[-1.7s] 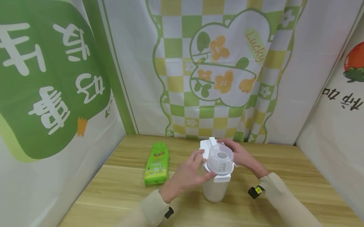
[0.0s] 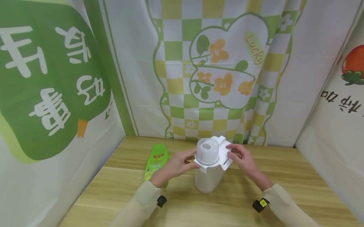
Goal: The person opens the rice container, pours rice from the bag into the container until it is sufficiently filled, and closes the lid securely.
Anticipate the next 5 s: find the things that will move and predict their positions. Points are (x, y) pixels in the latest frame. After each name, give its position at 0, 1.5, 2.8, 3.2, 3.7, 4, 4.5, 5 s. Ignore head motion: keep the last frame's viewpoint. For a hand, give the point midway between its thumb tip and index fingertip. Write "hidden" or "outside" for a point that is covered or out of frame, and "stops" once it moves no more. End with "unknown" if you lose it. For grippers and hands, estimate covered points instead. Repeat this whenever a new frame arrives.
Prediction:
right hand: (222, 149) (222, 153) (219, 159) stops

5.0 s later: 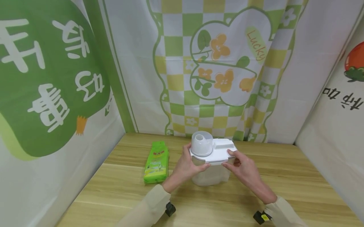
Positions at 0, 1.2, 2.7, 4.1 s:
right hand: (219, 157) (219, 158) (221, 156) (222, 144)

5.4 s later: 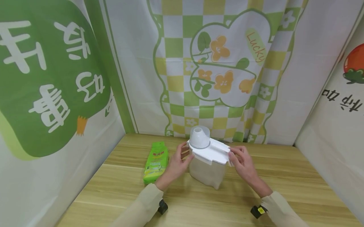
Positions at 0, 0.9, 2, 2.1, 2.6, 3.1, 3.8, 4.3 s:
left hand: (186, 147) (197, 155) (210, 166) (210, 166) (211, 166) (212, 166) (215, 165) (219, 163)
right hand: (223, 151) (221, 154) (217, 162) (217, 162) (217, 162) (217, 162) (219, 159) (222, 157)

